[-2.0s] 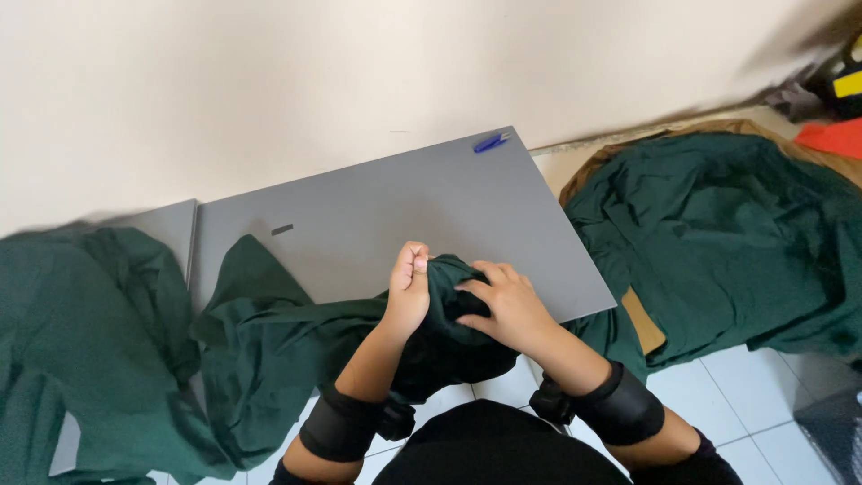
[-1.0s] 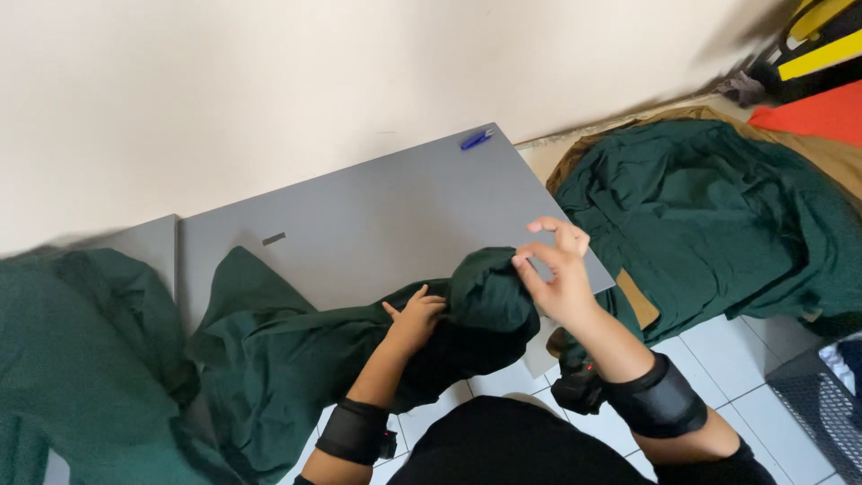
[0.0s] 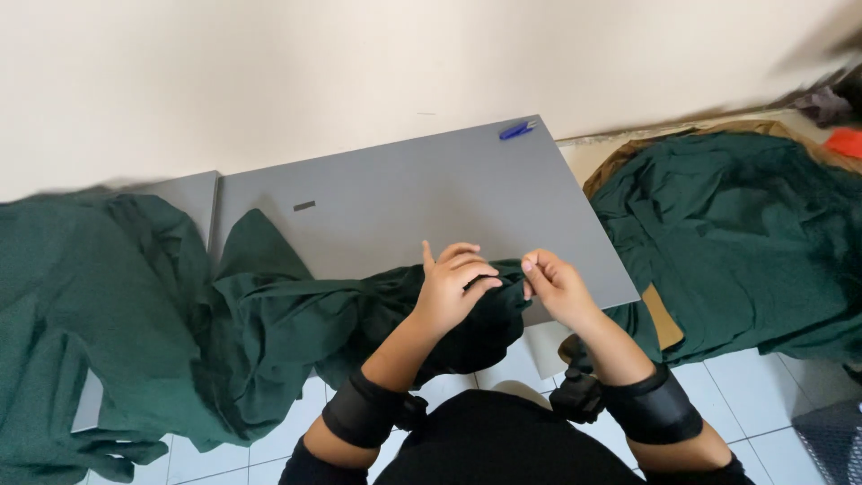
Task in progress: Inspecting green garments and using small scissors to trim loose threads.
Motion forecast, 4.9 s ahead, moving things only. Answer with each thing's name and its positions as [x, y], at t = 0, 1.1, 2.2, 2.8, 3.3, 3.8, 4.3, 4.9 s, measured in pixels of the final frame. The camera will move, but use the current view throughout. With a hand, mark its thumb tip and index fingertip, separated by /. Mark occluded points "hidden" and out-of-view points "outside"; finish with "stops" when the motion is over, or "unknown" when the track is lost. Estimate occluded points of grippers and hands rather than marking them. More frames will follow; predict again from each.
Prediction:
dark green long-sleeved shirt: [343, 321] [376, 316] [382, 314] [372, 309] [370, 313] [378, 320] [363, 321] [372, 320]
left hand: [499, 288]/[495, 269] [506, 258]/[507, 262] [525, 279]/[519, 268] [503, 242]/[502, 252] [482, 243]/[492, 250] [519, 253]/[509, 231] [480, 247]/[481, 250] [539, 290]/[534, 268]
right hand: [526, 263]/[520, 273] [549, 234]/[545, 249] [559, 236]/[554, 243] [532, 267]/[553, 263] [547, 266]/[553, 263] [549, 279]/[547, 282] [549, 304]/[568, 296] [565, 262]/[569, 259]

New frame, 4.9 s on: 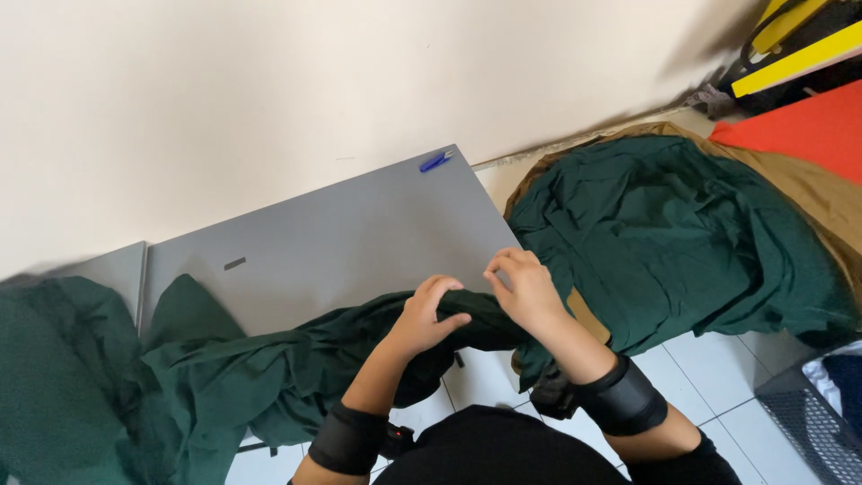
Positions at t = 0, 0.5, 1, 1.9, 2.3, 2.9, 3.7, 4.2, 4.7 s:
dark green long-sleeved shirt: [303, 366] [314, 366] [312, 360] [334, 333] [333, 344] [326, 346] [322, 355] stops
left hand: [466, 308]/[458, 288] [425, 322]/[438, 296] [428, 315]/[430, 280] [456, 288]/[452, 289] [446, 288]/[446, 290] [436, 289]/[438, 291] [439, 291]/[440, 291] stops
right hand: [486, 277]/[490, 273] [525, 317]/[502, 307] [507, 296]/[498, 296] [490, 311]/[498, 308] [501, 290]/[511, 301] [556, 302]/[557, 307] [509, 328]/[512, 333] [497, 319]/[505, 315] [505, 314]/[506, 319]

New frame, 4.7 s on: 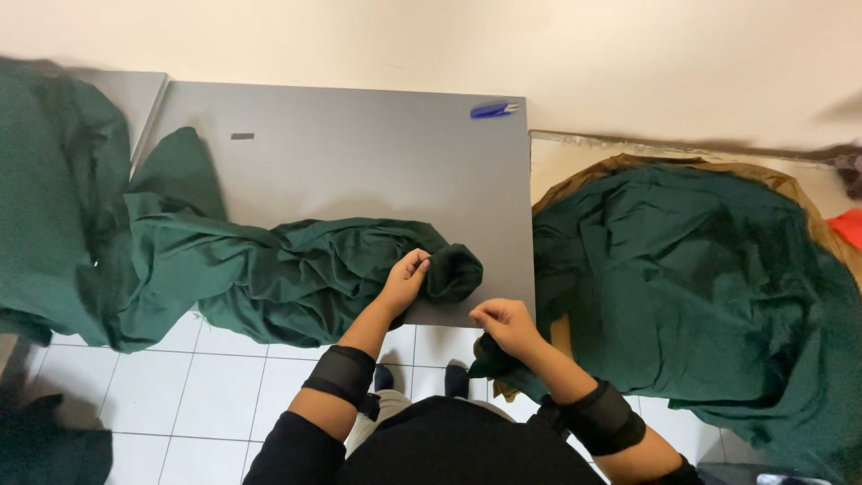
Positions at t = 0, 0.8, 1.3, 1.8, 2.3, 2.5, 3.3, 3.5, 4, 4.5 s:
dark green long-sleeved shirt: [288, 272] [289, 274] [290, 278] [285, 277] [275, 276] [273, 268] [302, 265] [334, 270] [330, 279] [323, 279]
left hand: [429, 263]/[433, 262] [432, 265]/[434, 265] [432, 266]/[435, 267] [451, 295]/[459, 276] [439, 264]/[439, 267] [440, 269]/[440, 269] [408, 282]/[410, 249] [344, 316]/[332, 258] [338, 324]/[318, 285] [245, 288]/[221, 233]
right hand: [473, 316]/[474, 320] [467, 356]/[453, 333] [471, 278]/[471, 271] [507, 275]/[507, 268] [480, 299]/[493, 269] [479, 283]/[483, 280] [592, 238]/[592, 225] [560, 279]/[555, 261] [541, 258]/[532, 247] [534, 83]/[530, 97]

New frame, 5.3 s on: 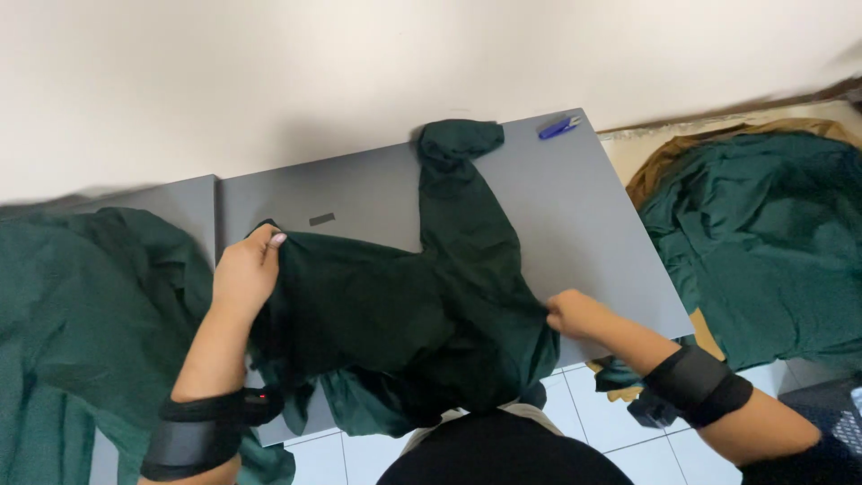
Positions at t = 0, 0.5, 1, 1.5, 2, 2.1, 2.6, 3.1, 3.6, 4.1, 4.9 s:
dark green long-sleeved shirt: [411, 317] [442, 275] [438, 272] [450, 252] [471, 267] [465, 260] [459, 267] [444, 268] [429, 285] [423, 286] [420, 278]
left hand: [278, 237]/[275, 237] [282, 234]/[271, 202] [466, 349]/[462, 329] [482, 323]/[495, 303] [412, 370]/[396, 324] [379, 374]/[373, 326] [340, 344]/[323, 329] [260, 337]/[263, 320] [355, 354]/[344, 324] [283, 337]/[293, 320] [501, 349]/[511, 350]
right hand: [549, 319]/[553, 314] [611, 180]/[611, 169] [594, 245]/[568, 222] [567, 337]/[543, 324] [599, 314]/[591, 306] [574, 338]/[565, 332] [543, 328]/[547, 313] [566, 329]/[555, 323] [588, 333]/[577, 325] [627, 317]/[618, 309] [555, 325]/[556, 316]

